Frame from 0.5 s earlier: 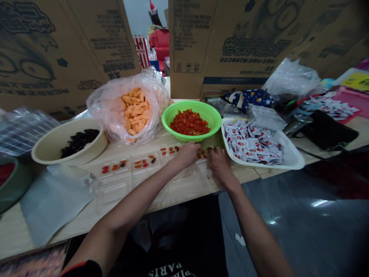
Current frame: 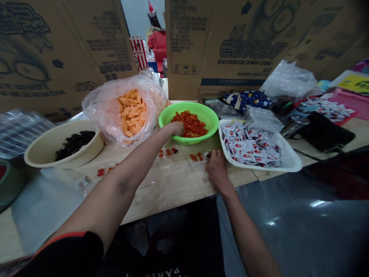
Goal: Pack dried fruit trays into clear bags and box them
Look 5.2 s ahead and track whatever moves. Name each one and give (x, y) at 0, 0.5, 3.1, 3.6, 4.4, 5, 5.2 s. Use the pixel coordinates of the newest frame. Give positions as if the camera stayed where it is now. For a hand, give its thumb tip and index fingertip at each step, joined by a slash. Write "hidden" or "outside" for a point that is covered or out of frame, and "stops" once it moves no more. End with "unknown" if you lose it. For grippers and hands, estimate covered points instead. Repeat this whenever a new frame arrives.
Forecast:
small white sachet with red logo: hidden hidden hidden (94, 188) (104, 184) stops
left hand: (180, 136)/(181, 135) (182, 129)/(181, 129) (142, 167)/(145, 161) (88, 185)/(91, 179) (109, 168)/(113, 169) (116, 164)/(122, 162) (137, 166)/(141, 167)
right hand: (214, 161)/(210, 156) (216, 181)/(214, 169) (138, 168)/(144, 165) (125, 175)/(127, 177) (147, 167)/(153, 162) (151, 167)/(146, 167) (154, 165)/(146, 161)

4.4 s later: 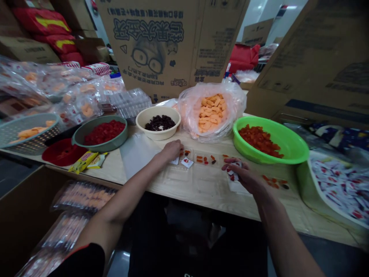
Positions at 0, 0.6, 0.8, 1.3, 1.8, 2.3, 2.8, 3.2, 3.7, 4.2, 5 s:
small white sachet with red logo: hidden hidden hidden hidden (216, 154) (197, 160) (205, 168) (203, 168) stops
small white sachet with red logo: hidden hidden hidden hidden hidden hidden (245, 158) (234, 172) stops
small white sachet with red logo: hidden hidden hidden hidden hidden hidden hidden hidden hidden (360, 172) (247, 175)
left hand: (181, 150)/(182, 152) (189, 150)/(191, 150) (205, 159)/(206, 161) (212, 162)/(212, 163) (222, 155)/(220, 154) (196, 158)/(196, 159) (198, 172)/(207, 169) (211, 172)/(213, 171) (241, 189)/(238, 175) (248, 203)/(247, 186) (246, 161)/(241, 164)
right hand: (226, 164)/(226, 162) (219, 166)/(214, 163) (221, 165)/(214, 158) (229, 164)/(223, 157) (227, 152)/(223, 148) (216, 160)/(213, 156) (241, 160)/(234, 155) (253, 175)/(238, 160) (317, 178)/(317, 175) (357, 173)/(348, 160) (249, 186)/(240, 174)

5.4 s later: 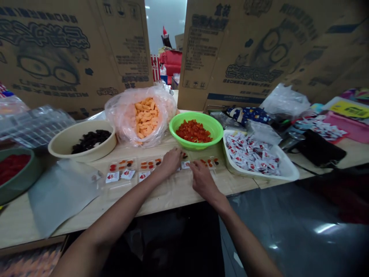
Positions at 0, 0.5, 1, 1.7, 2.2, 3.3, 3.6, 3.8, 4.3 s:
small white sachet with red logo: hidden hidden hidden (198, 184) (208, 176) (205, 174) stops
small white sachet with red logo: hidden hidden hidden (210, 170) hidden hidden (215, 175) (215, 175) (218, 174)
left hand: (181, 153)/(181, 154) (167, 208)/(170, 188) (145, 201)/(148, 187) (189, 189)/(194, 184) (197, 190)/(199, 180) (179, 182)/(180, 185) (182, 183)/(187, 186) (184, 175)/(188, 176) (217, 174)/(218, 170)
right hand: (196, 174)/(187, 164) (216, 179)/(213, 170) (233, 157)/(230, 152) (213, 170)/(208, 170) (211, 181)/(208, 171) (208, 186)/(201, 174) (224, 187)/(220, 178) (220, 192)/(219, 180) (220, 192)/(219, 180)

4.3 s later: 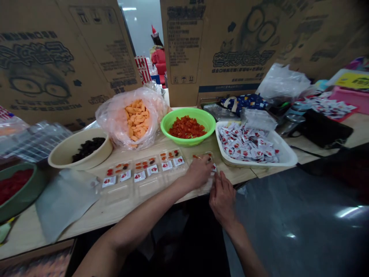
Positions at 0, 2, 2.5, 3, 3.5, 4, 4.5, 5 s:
handful of dried mango slices: hidden hidden (152, 107) (143, 122) (121, 171) (135, 173) (128, 184) (124, 187)
dried mango slice: hidden hidden hidden hidden hidden (106, 191) (117, 194) (123, 190)
left hand: (212, 169)/(213, 165) (110, 191)/(105, 176) (82, 213)/(80, 193) (82, 196)/(84, 189) (114, 166)/(114, 165) (95, 194)/(97, 191) (102, 200)/(108, 194) (115, 194)/(118, 194)
right hand: (216, 187)/(215, 174) (143, 122)/(138, 111) (148, 111)/(149, 106) (136, 117)/(136, 118) (110, 172)/(113, 169) (127, 172)/(132, 168) (121, 180)/(126, 175) (120, 181)/(122, 178)

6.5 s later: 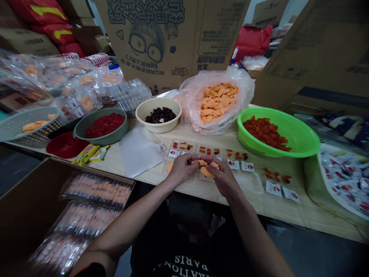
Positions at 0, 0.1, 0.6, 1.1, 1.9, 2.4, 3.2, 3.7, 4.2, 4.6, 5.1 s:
handful of dried mango slices: (208, 168) (214, 168) (227, 169) (237, 170) (258, 175) (267, 178) (262, 183) (244, 179) stops
dried mango slice: hidden hidden hidden (216, 163) (211, 174) stops
dried mango slice: hidden hidden hidden hidden hidden hidden hidden hidden hidden (205, 103) (239, 135)
dried mango slice: hidden hidden hidden hidden hidden hidden hidden hidden hidden (224, 107) (284, 141)
left hand: (199, 162)/(199, 159) (200, 163)/(199, 160) (215, 170)/(214, 170) (214, 170)/(217, 168) (173, 150)/(177, 147) (201, 117)/(203, 117) (233, 177)/(239, 177) (234, 186)/(239, 187) unknown
right hand: (204, 165)/(203, 159) (211, 163)/(210, 158) (232, 165)/(228, 160) (239, 167)/(239, 163) (257, 176)/(255, 167) (272, 176)/(264, 174) (265, 186)/(264, 181) (253, 197)/(244, 185) (231, 124)/(224, 121) (223, 110)/(222, 107) (279, 145)/(274, 141)

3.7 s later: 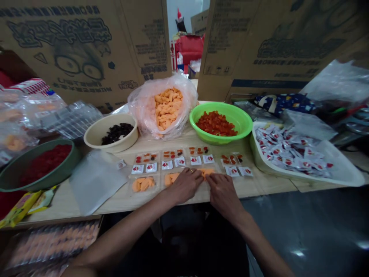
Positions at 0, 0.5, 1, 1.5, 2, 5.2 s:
dried mango slice: hidden hidden (158, 113) (182, 137) (250, 191) (250, 184)
dried mango slice: hidden hidden (175, 112) (214, 134) (256, 187) (264, 185)
right hand: (216, 187)/(207, 179) (184, 127)/(178, 125) (177, 115)/(176, 112) (216, 137)/(214, 134) (261, 185)/(261, 178) (365, 75)/(310, 81)

